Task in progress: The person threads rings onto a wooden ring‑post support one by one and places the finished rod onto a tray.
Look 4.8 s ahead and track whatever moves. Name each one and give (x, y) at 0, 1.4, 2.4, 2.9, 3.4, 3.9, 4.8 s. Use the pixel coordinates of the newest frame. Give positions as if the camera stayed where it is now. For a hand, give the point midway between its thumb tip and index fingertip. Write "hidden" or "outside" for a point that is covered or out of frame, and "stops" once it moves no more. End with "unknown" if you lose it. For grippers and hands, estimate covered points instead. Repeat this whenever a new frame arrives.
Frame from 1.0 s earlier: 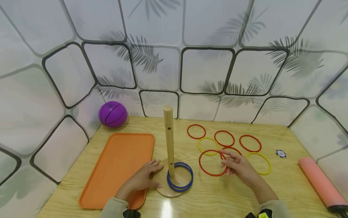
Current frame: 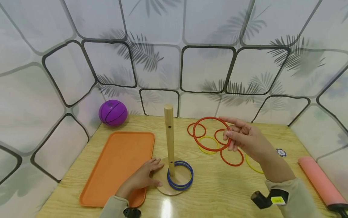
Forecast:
red plastic ring: (212, 134) (173, 131) (179, 162) (180, 168) stops
right hand: (223, 126) (182, 121) (185, 153) (188, 160) (196, 165) (219, 161) (235, 160)

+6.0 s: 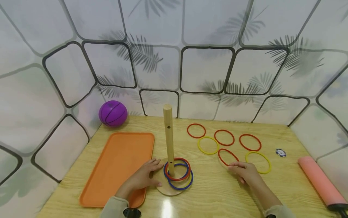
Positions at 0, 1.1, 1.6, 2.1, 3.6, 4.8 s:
red plastic ring: (228, 158) (220, 170) (215, 154) (200, 125) (177, 149) (180, 170)
right hand: (227, 166) (227, 157) (222, 141) (208, 112) (184, 139) (189, 163)

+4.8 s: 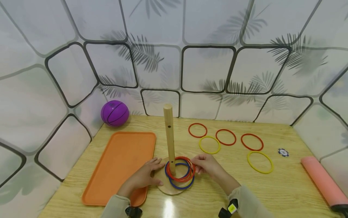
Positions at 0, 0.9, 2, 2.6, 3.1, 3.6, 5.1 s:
yellow plastic ring: (260, 162) (260, 162) (260, 162) (260, 163) (259, 164) (256, 161) (223, 151)
right hand: (190, 162) (220, 161) (254, 170) (254, 173) (254, 172) (257, 164) (233, 140)

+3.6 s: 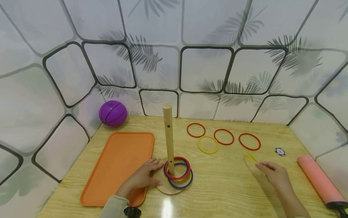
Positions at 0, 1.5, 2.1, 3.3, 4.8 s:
yellow plastic ring: (254, 160) (222, 151) (207, 123) (173, 130) (180, 170)
right hand: (254, 163) (231, 140) (215, 113) (183, 119) (190, 162)

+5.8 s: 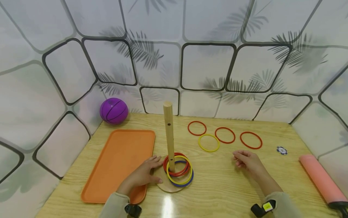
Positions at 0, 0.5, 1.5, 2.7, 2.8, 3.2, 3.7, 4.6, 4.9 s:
red plastic ring: (251, 140) (251, 140) (248, 139) (247, 144) (244, 144) (236, 145) (226, 121) (177, 114) (174, 128)
right hand: (232, 153) (248, 146) (242, 146) (252, 139) (250, 137) (243, 134) (229, 110) (185, 104) (180, 116)

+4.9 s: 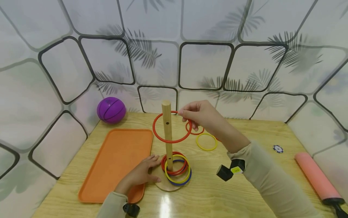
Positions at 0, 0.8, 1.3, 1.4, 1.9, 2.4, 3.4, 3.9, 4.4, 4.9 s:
red plastic ring: (172, 127) (177, 148) (179, 160) (179, 162) (178, 165) stops
right hand: (179, 115) (182, 137) (184, 149) (185, 151) (189, 157) (203, 154) (208, 148) (207, 150) (208, 152) (212, 148)

